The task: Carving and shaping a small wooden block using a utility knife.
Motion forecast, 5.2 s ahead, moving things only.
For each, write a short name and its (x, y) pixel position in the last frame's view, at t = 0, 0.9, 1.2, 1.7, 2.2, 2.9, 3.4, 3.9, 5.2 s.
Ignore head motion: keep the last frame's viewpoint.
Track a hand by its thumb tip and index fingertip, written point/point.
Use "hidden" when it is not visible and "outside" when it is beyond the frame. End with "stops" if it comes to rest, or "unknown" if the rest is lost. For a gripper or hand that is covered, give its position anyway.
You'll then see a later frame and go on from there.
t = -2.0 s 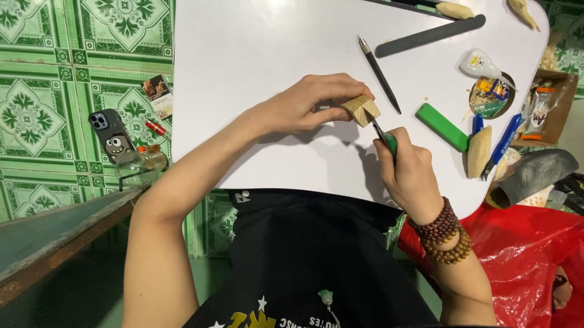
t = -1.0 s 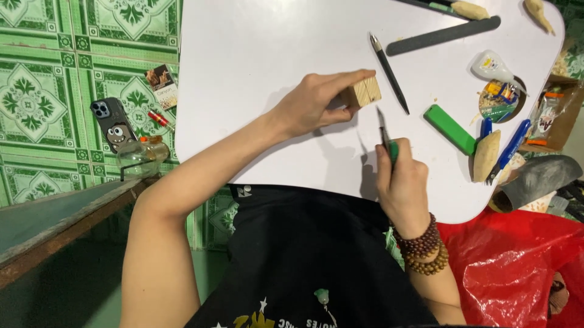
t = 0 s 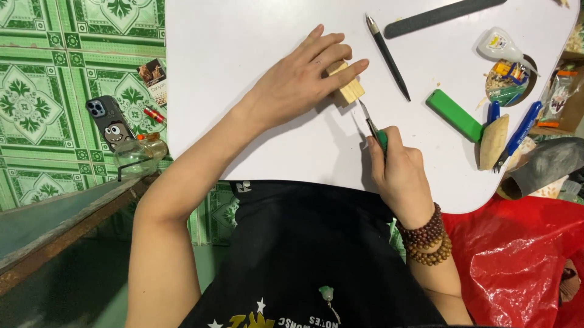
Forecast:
small wooden block: (345, 84) (343, 87) (345, 89) (342, 91) (342, 89) (345, 88) (339, 83) (343, 74) (332, 61)
green utility knife: (380, 138) (372, 117) (374, 115) (385, 128) (387, 130) (402, 113) (398, 95) (408, 94) (358, 102)
left hand: (329, 69)/(362, 62) (332, 91)/(348, 60) (333, 94)/(350, 68) (330, 90)/(345, 70) (330, 88)/(348, 68) (345, 111)/(361, 71) (341, 96)/(347, 67) (336, 80)/(351, 53) (340, 76)/(355, 47)
right hand: (372, 142)/(381, 149) (363, 124)/(381, 128) (366, 123)/(385, 125) (376, 137)/(399, 139) (377, 138)/(394, 141) (377, 113)/(396, 122) (370, 100)/(368, 94) (391, 92)/(395, 75) (363, 116)/(360, 81)

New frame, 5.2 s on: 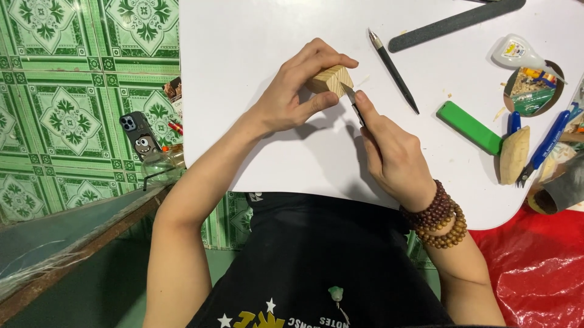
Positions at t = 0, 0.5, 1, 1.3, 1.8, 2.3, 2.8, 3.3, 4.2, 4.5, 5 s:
small wooden block: (331, 81) (333, 82) (336, 91) (335, 90) (337, 84) (335, 84) (341, 74) (349, 77) (352, 85) stops
green utility knife: (361, 118) (359, 115) (359, 119) (358, 120) (377, 135) (374, 142) (359, 141) (364, 130) (365, 130) (365, 139) (362, 136)
left hand: (338, 96)/(354, 66) (337, 95)/(351, 69) (349, 117)/(347, 82) (345, 114)/(344, 82) (348, 108)/(347, 64) (338, 97)/(327, 75) (344, 90)/(332, 61) (345, 94)/(342, 63) (348, 99)/(344, 71) stops
right hand: (368, 131)/(361, 99) (368, 132)/(360, 99) (367, 132)/(358, 99) (366, 136)/(359, 106) (356, 144)/(351, 96) (356, 145)/(352, 91) (350, 163)/(378, 117) (354, 152)/(379, 113) (358, 153)/(378, 111) (357, 164)/(377, 123) (357, 161)/(372, 119)

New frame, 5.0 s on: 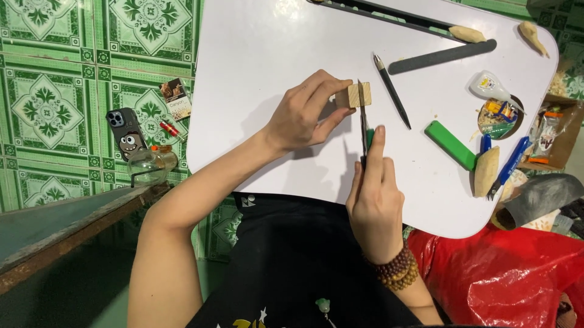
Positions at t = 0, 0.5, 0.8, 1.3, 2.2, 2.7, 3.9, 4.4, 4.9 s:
small wooden block: (356, 96) (361, 101) (366, 111) (365, 111) (366, 112) (367, 107) (368, 106) (368, 105) (363, 94)
green utility knife: (367, 141) (372, 138) (383, 159) (383, 155) (384, 159) (384, 153) (383, 143) (381, 139) (373, 136)
left hand: (354, 107)/(350, 85) (357, 113)/(356, 90) (360, 122)/(362, 100) (360, 128)/(365, 109) (362, 126)/(366, 107) (361, 121)/(366, 102) (361, 118)/(364, 96) (364, 120)/(364, 95) (357, 107)/(357, 82)
right hand: (360, 164)/(377, 126) (365, 158)/(383, 122) (378, 181)/(396, 145) (380, 174)/(396, 139) (380, 181)/(397, 144) (380, 171)/(396, 137) (378, 163)/(396, 127) (376, 162)/(393, 124) (369, 154)/(387, 120)

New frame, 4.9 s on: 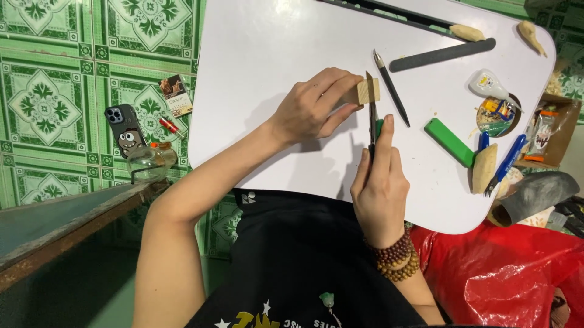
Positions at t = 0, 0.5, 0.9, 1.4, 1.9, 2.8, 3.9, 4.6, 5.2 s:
green utility knife: (375, 134) (374, 139) (371, 126) (371, 131) (368, 124) (368, 128) (372, 138) (374, 128) (371, 127)
left hand: (359, 105)/(360, 80) (359, 101)/(357, 75) (357, 101)/(356, 77) (357, 100)/(358, 74) (353, 98)/(351, 76) (352, 97)/(350, 72) (353, 98)/(353, 76) (359, 101)/(359, 76) (358, 99)/(355, 73)
right hand: (370, 151)/(389, 118) (368, 160)/(386, 124) (363, 145)/(383, 109) (361, 151)/(380, 114) (356, 152)/(380, 112) (357, 155)/(380, 115) (361, 162)/(384, 125) (366, 148)/(387, 109) (362, 148)/(386, 112)

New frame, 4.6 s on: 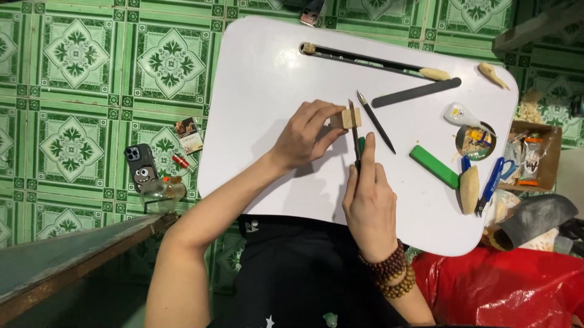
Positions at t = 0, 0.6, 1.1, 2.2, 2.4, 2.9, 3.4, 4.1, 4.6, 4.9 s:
small wooden block: (348, 118) (346, 116) (345, 109) (351, 123) (355, 139) (345, 143) (344, 143) (339, 141) stops
green utility knife: (360, 150) (357, 150) (350, 144) (362, 176) (371, 196) (366, 198) (360, 196) (378, 188) (366, 178) (367, 174)
left hand: (346, 129)/(344, 108) (345, 127)/(340, 106) (344, 121)/(341, 100) (348, 135)/(345, 113) (354, 154)/(357, 131) (344, 163)/(353, 152) (345, 161)/(356, 150) (339, 150)/(350, 137) (334, 152)/(344, 123) (335, 148)/(346, 127)
right hand: (354, 168)/(368, 134) (351, 169)/(368, 136) (346, 163)/(362, 134) (359, 198)/(373, 166) (365, 210)/(376, 177) (363, 204)/(369, 192) (362, 199)/(370, 204) (375, 196)/(379, 176) (370, 191)/(362, 161) (368, 190)/(360, 157)

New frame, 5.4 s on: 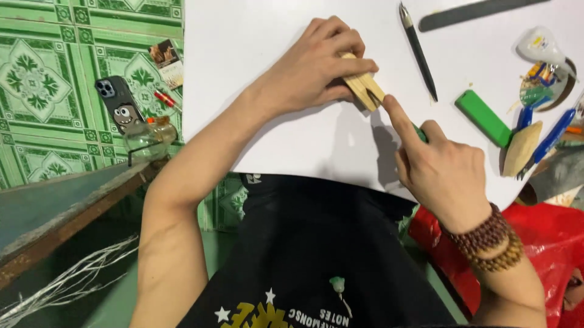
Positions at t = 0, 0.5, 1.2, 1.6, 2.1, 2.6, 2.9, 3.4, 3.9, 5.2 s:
small wooden block: (361, 84) (364, 85) (362, 101) (366, 104) (359, 114) (359, 114) (359, 114) (359, 114) (359, 114) (355, 41)
green utility knife: (416, 133) (422, 137) (440, 172) (427, 184) (408, 189) (423, 187) (444, 178) (443, 143) (448, 135) (440, 73)
left hand: (360, 91)/(375, 67) (361, 91)/(368, 70) (356, 120)/(357, 50) (364, 118)/(346, 68) (368, 159)/(370, 160) (359, 178)/(358, 176) (349, 174)/(348, 170) (335, 249)/(342, 234) (317, 209)/(304, 203) (343, 52)/(353, 24)
right hand: (396, 143)/(389, 98) (421, 150)/(396, 109) (440, 188)/(442, 142) (423, 192)/(445, 153) (426, 211)/(418, 161) (460, 199)/(443, 176) (479, 199)/(467, 169) (480, 158)/(474, 134) (479, 146)/(468, 122) (458, 87)/(460, 64)

